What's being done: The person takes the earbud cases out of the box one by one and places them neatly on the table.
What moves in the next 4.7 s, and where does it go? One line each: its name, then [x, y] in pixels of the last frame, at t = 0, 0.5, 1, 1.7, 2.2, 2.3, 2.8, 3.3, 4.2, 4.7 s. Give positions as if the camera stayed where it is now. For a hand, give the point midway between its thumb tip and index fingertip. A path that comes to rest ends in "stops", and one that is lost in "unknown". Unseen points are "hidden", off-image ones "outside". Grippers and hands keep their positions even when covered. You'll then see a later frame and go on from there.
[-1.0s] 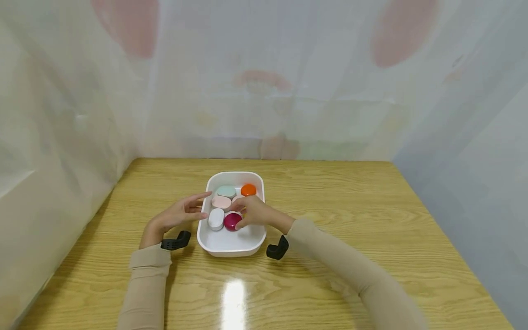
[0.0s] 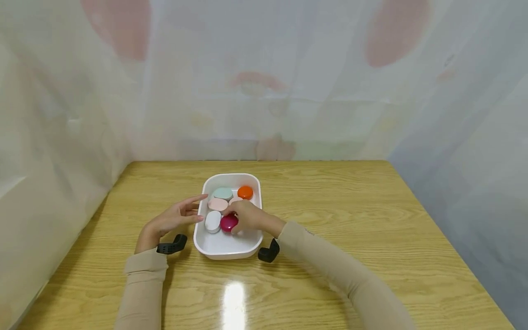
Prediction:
round magenta earbud case: [229, 223] [241, 209] [273, 193] stops
round yellow earbud case: [249, 216] [249, 216] [249, 216] [249, 216] [249, 216] [249, 216] [249, 216] [249, 216] [246, 217] [241, 207]
right hand: [224, 225] [238, 210] [271, 194] [275, 191] [274, 191] [274, 191] [265, 186] [236, 213] [245, 217] [239, 209]

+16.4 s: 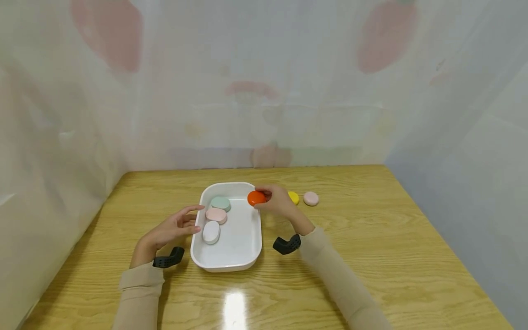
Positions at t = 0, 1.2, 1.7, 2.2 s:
round orange earbud case: [256, 198] [273, 218] stops
right hand: [252, 198] [270, 220] [270, 219] [267, 206]

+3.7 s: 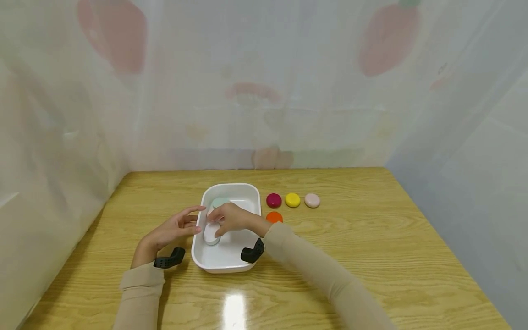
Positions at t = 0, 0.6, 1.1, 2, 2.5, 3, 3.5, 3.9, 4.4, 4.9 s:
oval white earbud case: [212, 233] [212, 235] [213, 237] [215, 225] [237, 212] [263, 209] [285, 212] [293, 214] [296, 217] [296, 217]
right hand: [208, 231] [211, 235] [214, 237] [217, 228] [238, 215] [265, 213] [286, 216] [295, 219] [296, 223] [295, 223]

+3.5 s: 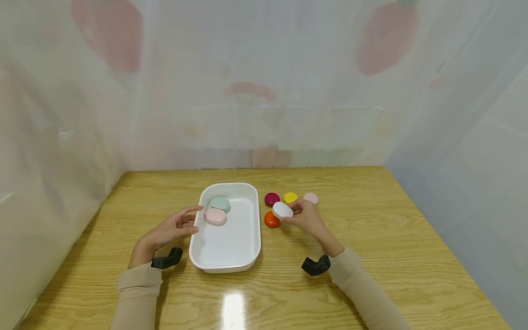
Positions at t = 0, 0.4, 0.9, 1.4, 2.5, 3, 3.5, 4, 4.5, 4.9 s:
oval white earbud case: [283, 211] [291, 213] [294, 216] stops
right hand: [284, 215] [293, 218] [294, 222] [293, 223] [240, 208] [217, 212] [217, 218] [216, 224] [217, 220] [219, 213]

